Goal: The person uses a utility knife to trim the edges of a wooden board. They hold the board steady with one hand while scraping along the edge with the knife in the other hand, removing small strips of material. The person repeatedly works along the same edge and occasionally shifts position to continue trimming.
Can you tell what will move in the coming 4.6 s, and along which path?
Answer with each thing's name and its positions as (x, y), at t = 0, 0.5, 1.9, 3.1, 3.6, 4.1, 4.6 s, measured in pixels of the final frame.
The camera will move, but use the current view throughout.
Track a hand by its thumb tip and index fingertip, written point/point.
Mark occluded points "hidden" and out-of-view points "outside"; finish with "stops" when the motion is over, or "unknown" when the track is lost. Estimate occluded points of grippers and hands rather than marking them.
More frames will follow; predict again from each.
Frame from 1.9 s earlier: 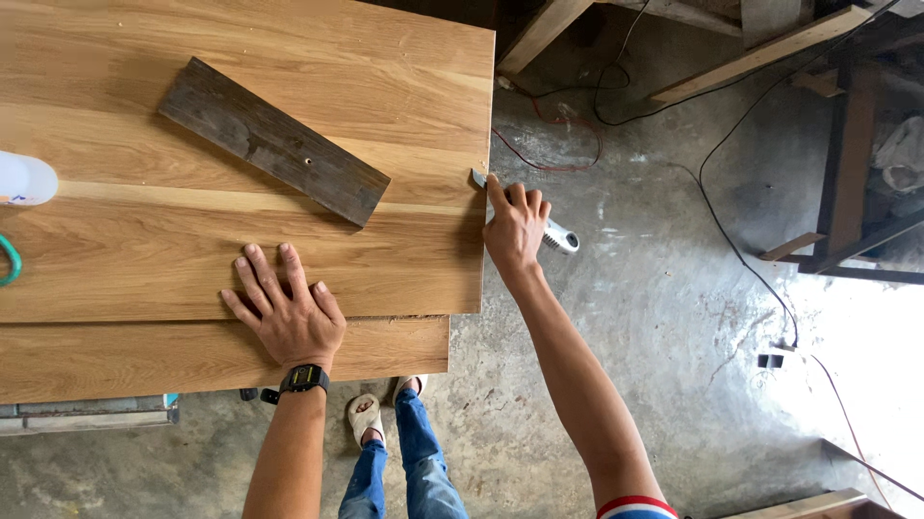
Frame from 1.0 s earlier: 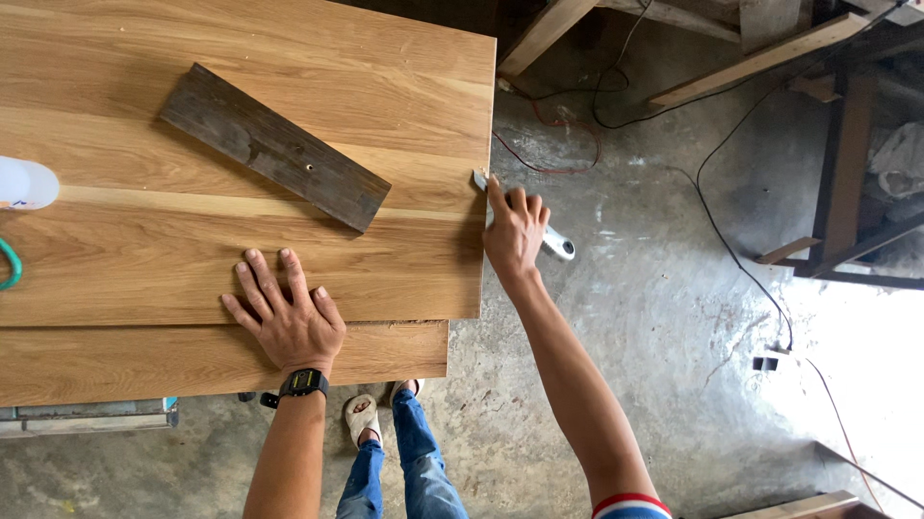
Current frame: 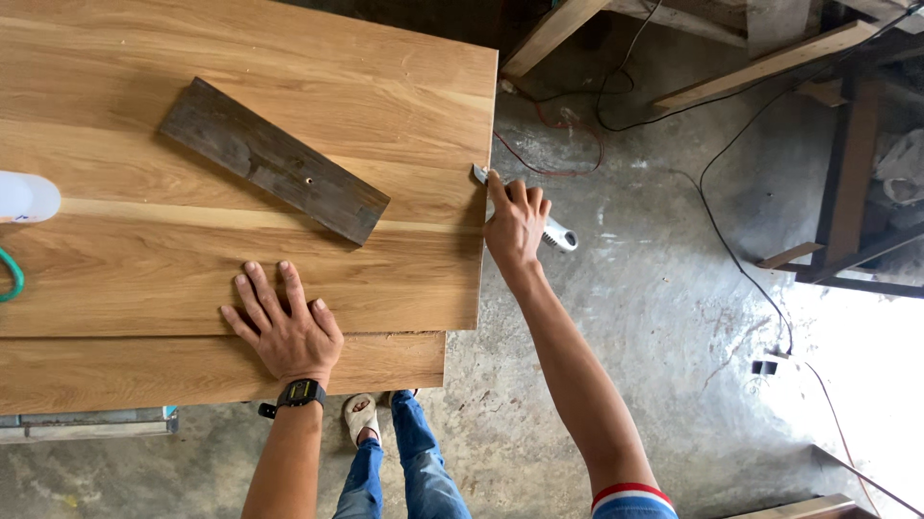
utility knife: (525, 208) (527, 211) (528, 178) (528, 150) (531, 154) (529, 135) (532, 140)
right hand: (501, 209)/(490, 177) (501, 212)/(490, 181) (504, 178)/(493, 150) (503, 145)/(495, 120) (506, 152)/(494, 124) (507, 133)/(496, 106) (514, 143)/(498, 107)

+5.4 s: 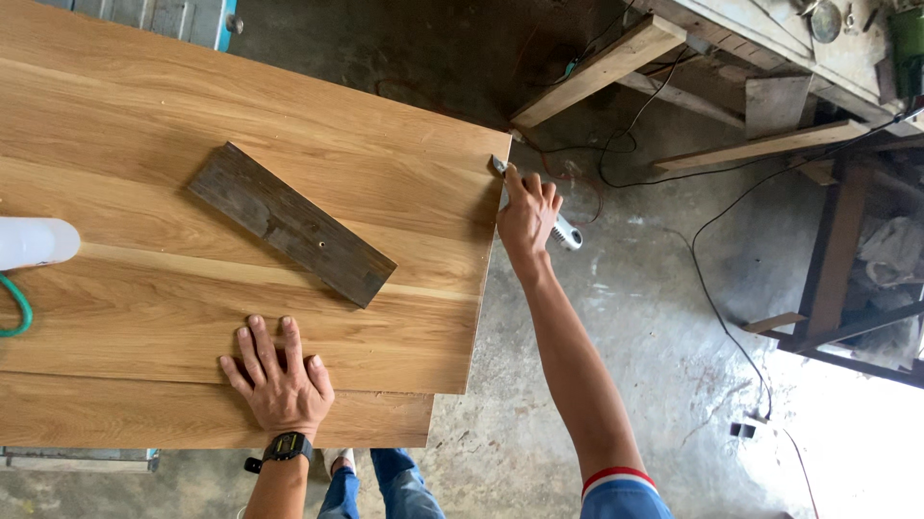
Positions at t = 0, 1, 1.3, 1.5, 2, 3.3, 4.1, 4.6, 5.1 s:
utility knife: (536, 203) (541, 176) (580, 156) (591, 204) (569, 497) outside outside outside outside
left hand: (314, 357)/(287, 320) (314, 357)/(287, 318) (315, 354)/(288, 316) (315, 359)/(288, 317) (344, 417)/(317, 376) (275, 488)/(280, 451) (479, 331)/(489, 285) (481, 320)/(489, 273) (471, 324)/(487, 280)
right hand: (519, 203)/(510, 168) (523, 178)/(514, 140) (571, 133)/(568, 104) (582, 192)/(601, 157) (518, 474)/(590, 453) outside outside outside/(519, 513) outside/(518, 511)

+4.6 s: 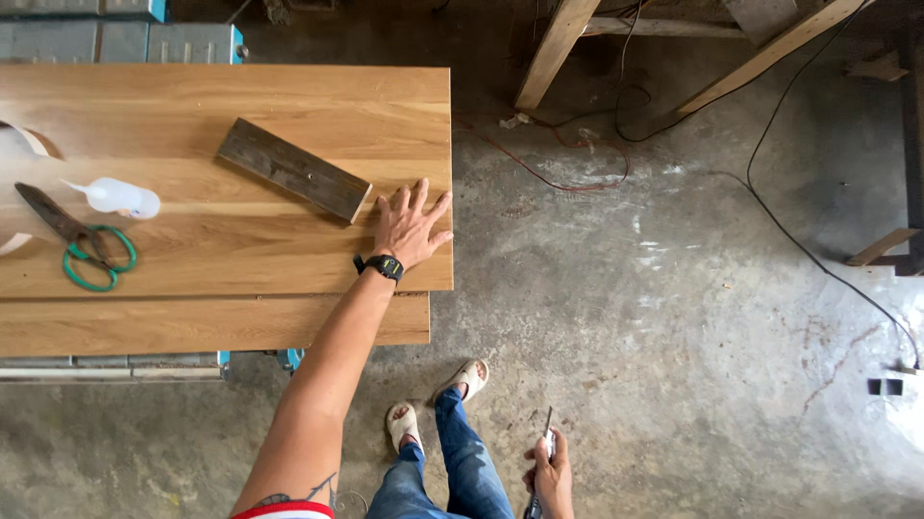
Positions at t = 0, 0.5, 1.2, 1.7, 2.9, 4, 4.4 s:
utility knife: (543, 461) (532, 452) (481, 324) (446, 324) (430, 324) (433, 323) (431, 316)
left hand: (452, 233)/(450, 192) (444, 238)/(450, 198) (337, 301)/(323, 288) (312, 284)/(299, 254) (206, 295)/(206, 263) stops
right hand: (543, 439)/(545, 429) (536, 421)/(534, 418) (471, 319)/(469, 296) (441, 326)/(450, 304) (432, 299)/(439, 296) stops

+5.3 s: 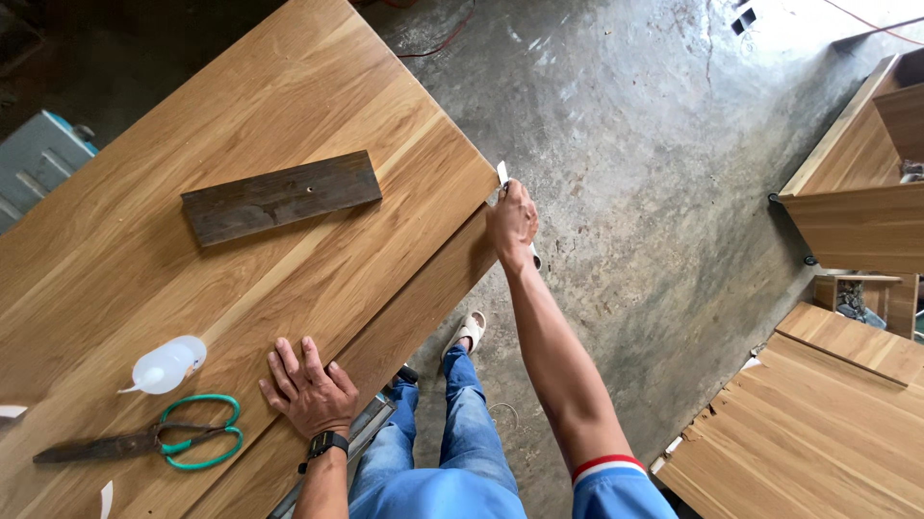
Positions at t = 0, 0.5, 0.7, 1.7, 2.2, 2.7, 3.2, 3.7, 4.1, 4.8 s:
utility knife: (518, 215) (511, 227) (511, 224) (514, 220) (513, 221) (512, 219) (516, 219) (517, 218) (531, 210) (558, 234)
left hand: (328, 366)/(305, 341) (330, 364)/(308, 341) (330, 365)/(307, 341) (330, 364)/(308, 341) (331, 364)/(309, 341) (329, 365)/(308, 340) (330, 366)/(308, 341) (330, 365)/(308, 340) (328, 365)/(306, 341) (498, 233)/(485, 212)
right hand: (511, 205)/(505, 192) (495, 207)/(495, 205) (495, 203)/(495, 206) (500, 200)/(499, 202) (500, 200)/(497, 200) (502, 201)/(498, 194) (502, 198)/(500, 198) (498, 201)/(507, 180) (509, 196)/(506, 177) (551, 208)/(541, 210)

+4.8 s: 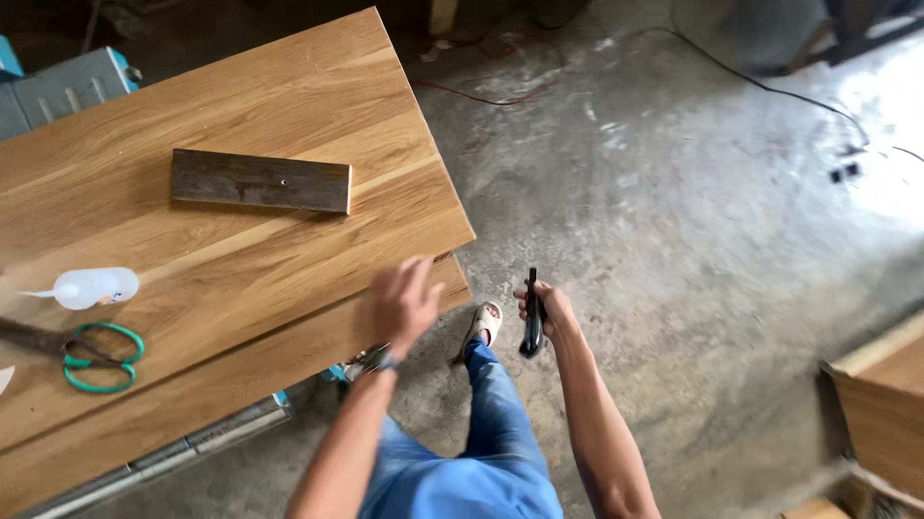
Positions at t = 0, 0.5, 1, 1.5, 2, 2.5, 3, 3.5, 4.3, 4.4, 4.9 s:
utility knife: (531, 310) (564, 341) (545, 312) (505, 264) (473, 268) (467, 296) (436, 297) (457, 291) (464, 288) (464, 288) (462, 279)
left hand: (440, 283)/(432, 258) (479, 234)/(475, 245) (398, 318)/(404, 336) (288, 325)/(273, 325) (300, 322)/(266, 285) (296, 324)/(276, 277) (242, 348)/(231, 290) (245, 343)/(233, 287) (244, 341)/(232, 286) (245, 340)/(233, 285) (252, 319)/(250, 284)
right hand: (534, 282)/(525, 280) (560, 311)/(551, 309) (536, 284)/(526, 271) (484, 264)/(475, 245) (467, 267)/(469, 245) (482, 258)/(475, 260) (434, 283)/(452, 263) (451, 271)/(462, 254) (458, 265)/(469, 250) (456, 274)/(468, 249) (452, 267)/(461, 261)

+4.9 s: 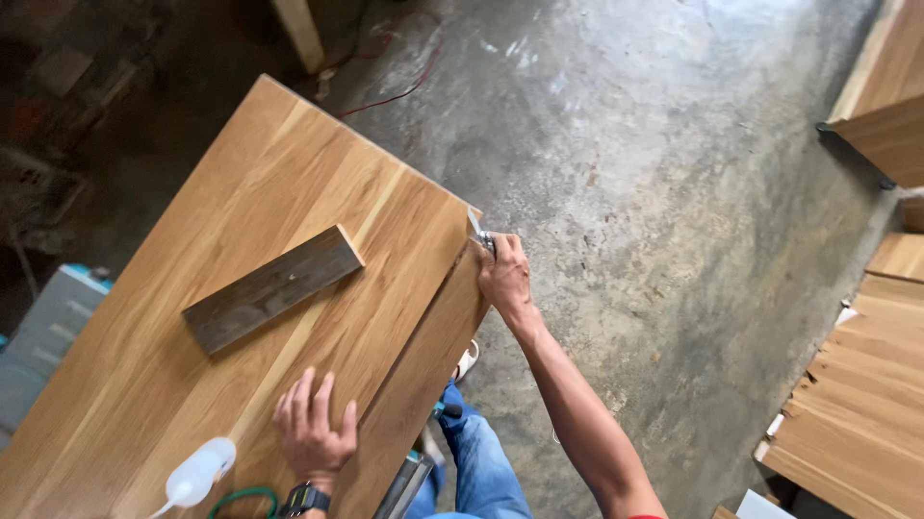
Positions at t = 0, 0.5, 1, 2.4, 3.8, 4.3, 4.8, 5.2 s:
left hand: (352, 403)/(330, 376) (468, 269)/(464, 222) (468, 262)/(469, 227) (462, 261)/(470, 222) (466, 257)/(466, 224) stops

